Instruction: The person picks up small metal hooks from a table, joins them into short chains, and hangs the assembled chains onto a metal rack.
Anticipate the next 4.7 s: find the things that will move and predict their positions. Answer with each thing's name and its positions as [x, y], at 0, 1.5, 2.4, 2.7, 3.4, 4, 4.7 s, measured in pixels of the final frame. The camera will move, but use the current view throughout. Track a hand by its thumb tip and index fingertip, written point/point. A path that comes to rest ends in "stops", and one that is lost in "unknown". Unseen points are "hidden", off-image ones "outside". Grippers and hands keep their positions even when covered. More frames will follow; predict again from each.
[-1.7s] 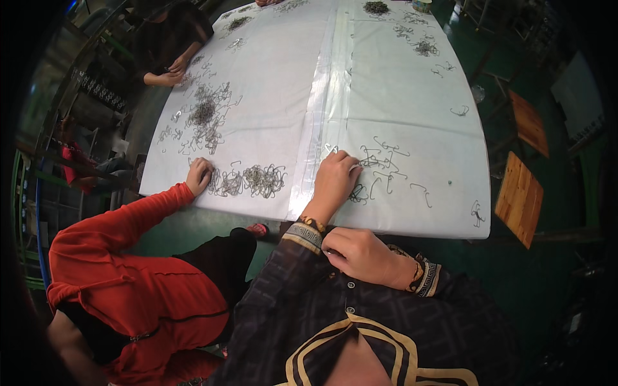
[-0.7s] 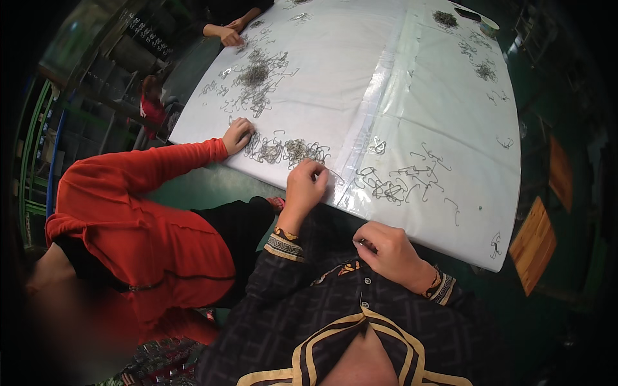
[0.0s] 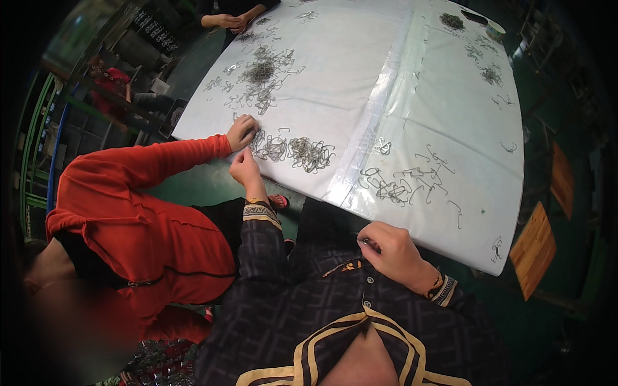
chain of linked metal hooks: [366, 241] [362, 231] [355, 223] [359, 223] [361, 224] [355, 230] [363, 221]
thin wire hook: [248, 151] [360, 173] [351, 222] [354, 225] [357, 225] hidden hidden
shiny flat metal hook: [383, 148] [383, 148] [383, 148] [383, 148] [383, 148] [387, 149] [377, 179]
left hand: [246, 147]/[245, 150] [358, 174]/[354, 173] [349, 225]/[346, 221] [350, 230]/[347, 225] [348, 229]/[348, 226] [347, 234]/[346, 231] [355, 223]/[355, 219]
right hand: [364, 245]/[363, 241] [358, 235]/[361, 230] [353, 233]/[356, 227] [358, 227]/[361, 223] [359, 231]/[359, 219] [385, 153]/[391, 144] [380, 181]/[376, 174]

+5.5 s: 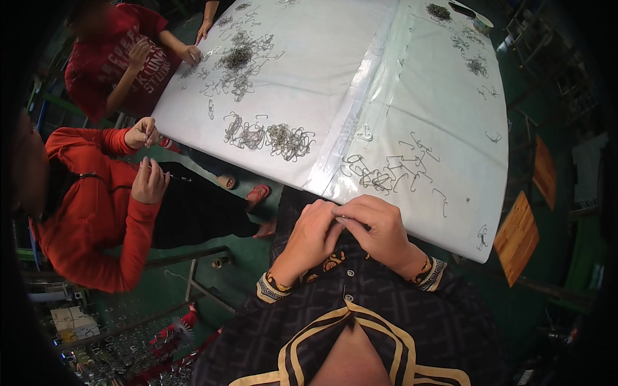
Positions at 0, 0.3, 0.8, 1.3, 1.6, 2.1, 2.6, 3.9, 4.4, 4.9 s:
chain of linked metal hooks: [337, 218] [331, 221] [336, 222] [336, 223] [335, 221] [335, 218] [335, 213] [331, 212] [345, 212] [363, 216]
shiny flat metal hook: [364, 134] [364, 134] [364, 134] [364, 134] [364, 134] [364, 134] [364, 134] [372, 134] [372, 150] [366, 210]
thin wire hook: hidden hidden [350, 172] [346, 161] [344, 155] [327, 182] [334, 209] hidden hidden hidden
left hand: [342, 225]/[341, 214] [339, 232]/[336, 222] [343, 178]/[347, 170] [366, 166]/[364, 166] [339, 165]/[337, 159] [323, 192]/[322, 189] [325, 210]/[322, 206] [322, 215]/[322, 211] [336, 215]/[338, 211] [355, 222]/[354, 217]
right hand: [345, 219]/[338, 209] [342, 223]/[338, 214] [343, 225]/[340, 219] [342, 224]/[338, 219] [341, 222]/[337, 216] [339, 218]/[335, 210] [339, 215]/[335, 204] [371, 138]/[374, 133] [373, 156]/[374, 156] [371, 216]/[373, 210]

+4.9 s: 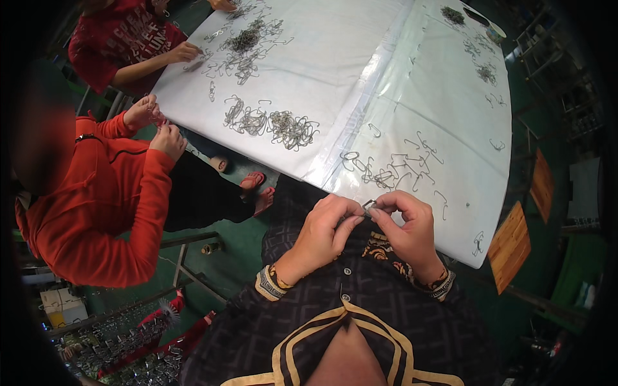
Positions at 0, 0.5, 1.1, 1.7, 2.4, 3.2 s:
chain of linked metal hooks: [365, 212] [372, 215] [368, 208] [352, 200] [340, 220] [364, 222]
shiny flat metal hook: [369, 206] [377, 213] [374, 200] [352, 198] hidden hidden
shiny flat metal hook: [374, 130] [374, 130] [374, 130] [374, 130] [370, 139] [369, 216]
thin wire hook: hidden [364, 165] [362, 183] [356, 196] hidden hidden
left hand: [356, 218]/[356, 212] [358, 168]/[360, 165] [354, 184]/[354, 181] [342, 205]/[345, 201] [331, 221]/[330, 218] [352, 227]/[355, 219]
right hand: [374, 212]/[376, 207] [382, 219]/[386, 215] [380, 208]/[383, 203] [370, 202]/[370, 193] [377, 144]/[377, 142] [375, 220]/[377, 215]

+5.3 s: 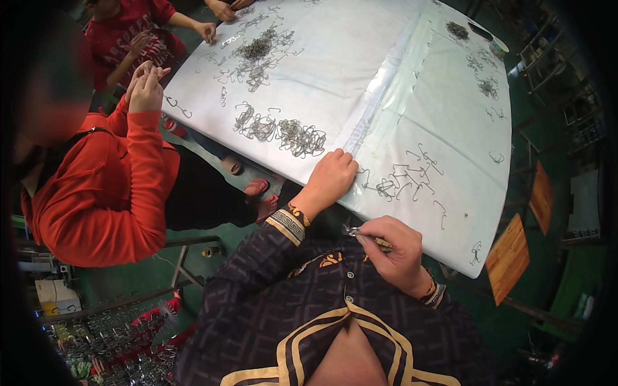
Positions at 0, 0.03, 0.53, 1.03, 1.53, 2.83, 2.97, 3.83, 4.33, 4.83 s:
chain of linked metal hooks: [351, 232] [349, 231] [346, 224] [341, 209] [319, 229] [99, 329] [98, 344] outside outside outside
shiny flat metal hook: [354, 232] [352, 231] [356, 218] [344, 203] [315, 218] hidden hidden hidden hidden hidden
thin wire hook: [359, 171] [360, 171] [351, 160] [336, 193] [317, 190] hidden hidden hidden hidden hidden
left hand: [351, 174]/[349, 172] [351, 175]/[349, 174] [347, 163]/[345, 159] [331, 202]/[332, 194] [306, 195]/[305, 189] unknown
right hand: [361, 236]/[362, 231] [360, 235]/[361, 230] [364, 221]/[365, 214] [353, 204]/[354, 198] [346, 199]/[345, 187] [323, 181]/[312, 154] [323, 180]/[312, 153] [322, 173]/[313, 147] stops

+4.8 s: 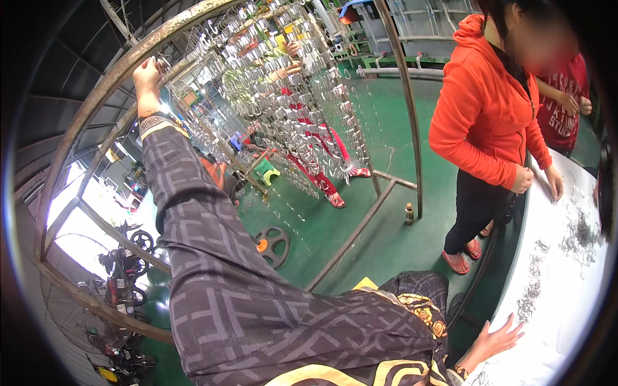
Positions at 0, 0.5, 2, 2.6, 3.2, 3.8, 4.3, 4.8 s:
chain of linked metal hooks: [237, 179] [232, 165] [289, 203] [292, 219] [293, 218] [302, 239] [433, 250] [520, 289]
left hand: [151, 59]/[155, 65] [155, 59]/[158, 60] [298, 215]/[290, 209] [303, 224]/[301, 221] [299, 226]/[297, 223] [309, 245]/[311, 242] [421, 235]/[425, 235] [534, 259]/[540, 264]

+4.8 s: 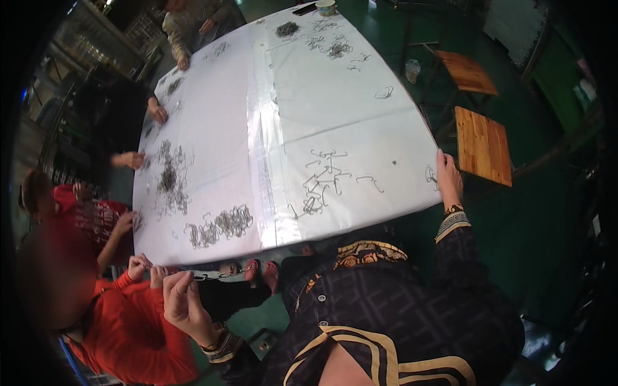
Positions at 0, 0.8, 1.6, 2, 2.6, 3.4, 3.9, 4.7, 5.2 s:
chain of linked metal hooks: [220, 275] [295, 103] [426, 57] [430, 45] [435, 41] [484, 62] [472, 48] [395, 33] [416, 15]
wooden-topped stool: [483, 146] [483, 146] [483, 146] [483, 146] [480, 157] [472, 158] [473, 164] hidden hidden
left hand: [192, 281]/[189, 274] [251, 87]/[255, 82] [403, 33]/[406, 29] [412, 33]/[416, 24] [423, 35]/[426, 22] [475, 63]/[479, 51] [465, 54]/[468, 37] [443, 37]/[444, 44] [412, 20]/[411, 7]
right hand: [440, 151]/[444, 157] [423, 167]/[429, 171] [422, 167]/[424, 168] [426, 168]/[429, 169] [501, 186]/[490, 202] [498, 183]/[493, 191] [485, 176]/[495, 185] [434, 121]/[434, 119] [426, 107]/[428, 108]

